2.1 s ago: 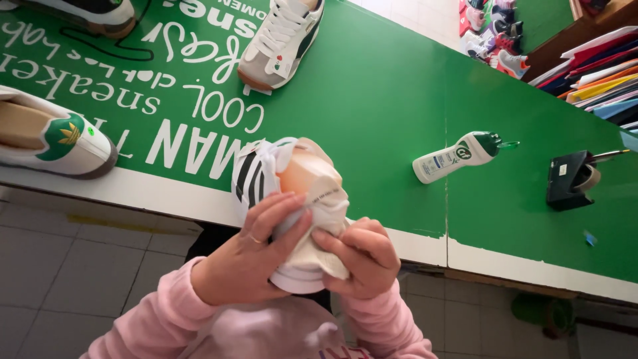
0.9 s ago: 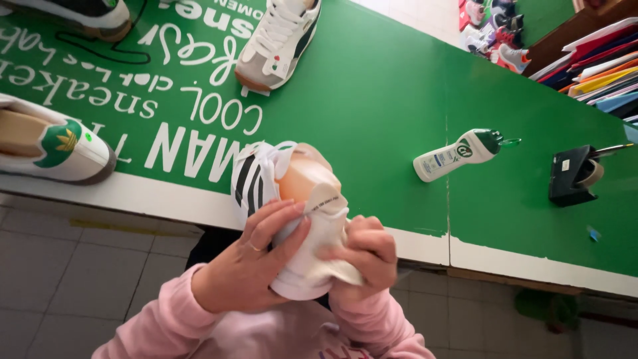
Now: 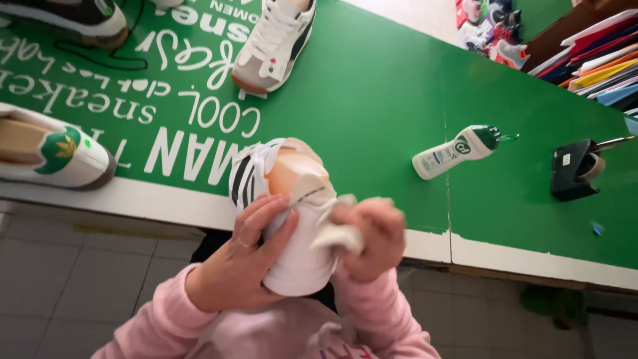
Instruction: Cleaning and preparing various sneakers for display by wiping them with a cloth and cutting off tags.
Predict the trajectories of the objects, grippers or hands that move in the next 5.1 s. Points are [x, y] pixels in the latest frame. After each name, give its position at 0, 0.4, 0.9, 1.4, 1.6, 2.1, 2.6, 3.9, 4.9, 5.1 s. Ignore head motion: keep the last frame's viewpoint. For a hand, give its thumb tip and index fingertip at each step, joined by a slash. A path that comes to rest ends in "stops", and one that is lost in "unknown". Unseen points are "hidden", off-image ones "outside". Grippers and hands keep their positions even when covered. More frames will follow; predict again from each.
beige cleaning cloth: [337, 231] [336, 227] [336, 243] [325, 229] [321, 231] [319, 244] [327, 227] [344, 239] [322, 261] [357, 268]
right hand: [323, 242]/[336, 214] [317, 247]/[333, 221] [341, 234]/[353, 213] [318, 246]/[334, 213] [309, 256]/[320, 218] [307, 267]/[313, 237] [334, 223]/[337, 206] [337, 232]/[337, 217] [313, 285]/[311, 256] [362, 272]/[343, 259]

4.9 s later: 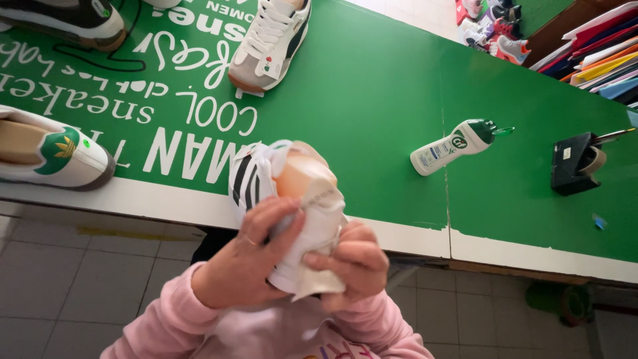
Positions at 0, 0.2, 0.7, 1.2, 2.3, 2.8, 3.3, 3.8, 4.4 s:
white sneaker with black stripes: [284, 207] [288, 208] [284, 205] [291, 191] [200, 209] [206, 210] [200, 211] [189, 216] [185, 258]
beige cleaning cloth: [321, 261] [356, 268] [322, 223] [305, 271] [279, 230] [312, 208] [401, 163] [332, 211] [326, 215]
left hand: [304, 282]/[305, 217] [300, 278]/[302, 210] [299, 277]/[294, 210] [297, 252]/[295, 189] [225, 271]/[115, 221] [233, 268]/[129, 220] [217, 275]/[100, 227] [207, 278]/[114, 230] outside/[157, 335]
right hand: [313, 286]/[311, 257] [361, 272]/[342, 259] [330, 228]/[330, 207] [296, 290]/[303, 252] [251, 252]/[237, 236] [350, 184]/[340, 174] [410, 160]/[402, 154] [281, 209]/[267, 184] [290, 223]/[273, 206]

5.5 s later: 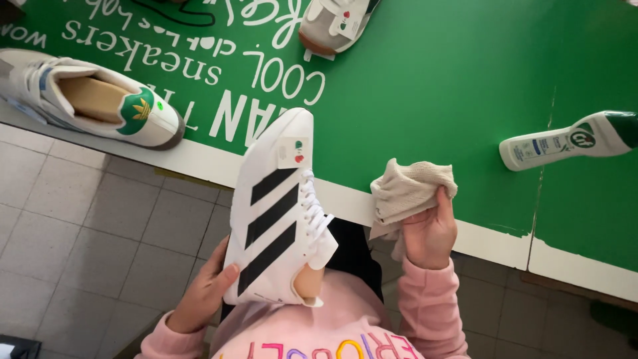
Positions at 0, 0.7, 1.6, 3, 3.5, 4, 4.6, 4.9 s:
white sneaker with black stripes: [279, 217] [313, 231] [319, 230] [323, 255] [332, 185] [373, 146] [521, 16] [505, 6]
beige cleaning cloth: [409, 191] [390, 172] [407, 209] [449, 181] [449, 180] [463, 188] stops
left hand: [234, 265]/[240, 235] [272, 297]/[271, 246] [292, 308]/[259, 218] [284, 329]/[253, 240] [268, 227]/[308, 212] [334, 210]/[363, 190] [338, 187]/[330, 139] [333, 187]/[326, 155]
right hand: [447, 189]/[431, 171] [401, 177]/[400, 159] [398, 228]/[398, 207] [470, 193]/[450, 183] [419, 214]/[420, 189] [370, 253]/[403, 203] [514, 78]/[565, 37] [507, 40]/[547, 22]

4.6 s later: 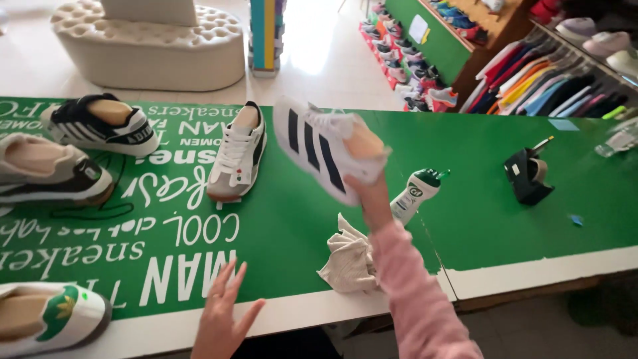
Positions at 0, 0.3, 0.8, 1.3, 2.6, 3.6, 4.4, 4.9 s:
beige cleaning cloth: [349, 259] [349, 259] [349, 259] [349, 259] [349, 259] [343, 241] [352, 252] [349, 259]
white sneaker with green stripes: [45, 317] [45, 317] [45, 317] [45, 317] [45, 317] [45, 317] outside [71, 296]
left hand: [264, 304]/[242, 265] [264, 307]/[247, 280] [266, 307]/[248, 282] [265, 305]/[247, 281] [252, 300]/[237, 276] [240, 300]/[234, 281] [85, 292]/[33, 288] [90, 316]/[46, 309]
right hand: [344, 180]/[360, 151] [340, 157]/[357, 142] [343, 160]/[358, 138] [358, 149]/[386, 129] [343, 264]/[335, 256] [321, 277]/[323, 264] [376, 249]/[370, 242] [367, 259]/[363, 248]

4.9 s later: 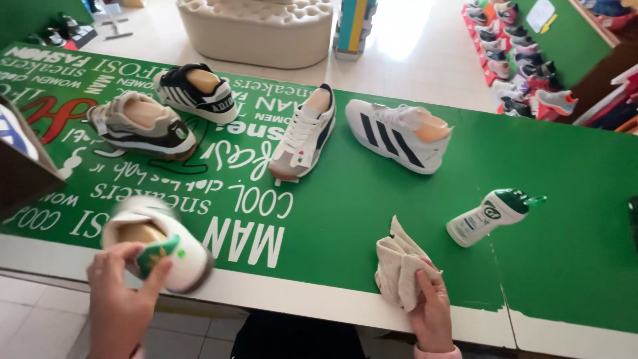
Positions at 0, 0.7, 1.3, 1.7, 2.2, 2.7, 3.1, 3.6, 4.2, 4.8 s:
beige cleaning cloth: [402, 267] [386, 268] [375, 270] [372, 266] [374, 269] [376, 268] [374, 274] [373, 275] [377, 273] [373, 278]
white sneaker with green stripes: [155, 244] [245, 321] [234, 323] [237, 326] [237, 326] [244, 327] [245, 330] [244, 329] [244, 329] [241, 323]
left hand: [166, 263]/[137, 250] [173, 353]/[183, 326] [139, 342]/[190, 306] outside/[183, 323] outside/[186, 324] outside/[190, 321] outside/[191, 324] outside/[192, 321] outside/[191, 323] outside/[190, 321]
right hand: [423, 272]/[420, 260] [366, 279]/[359, 271] [315, 283]/[309, 270] [318, 295]/[311, 277] [327, 300]/[317, 279] [327, 294]/[316, 272] [327, 304]/[316, 282] [321, 311]/[311, 285] [322, 302]/[310, 277] [319, 309]/[308, 288]

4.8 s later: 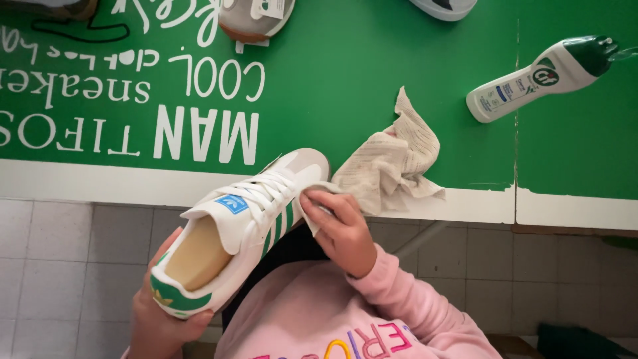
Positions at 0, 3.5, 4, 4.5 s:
beige cleaning cloth: [389, 162] [410, 158] stops
right hand: [327, 210]/[312, 191] [572, 319]/[556, 317] [626, 292]/[628, 300] [624, 238]/[621, 226]

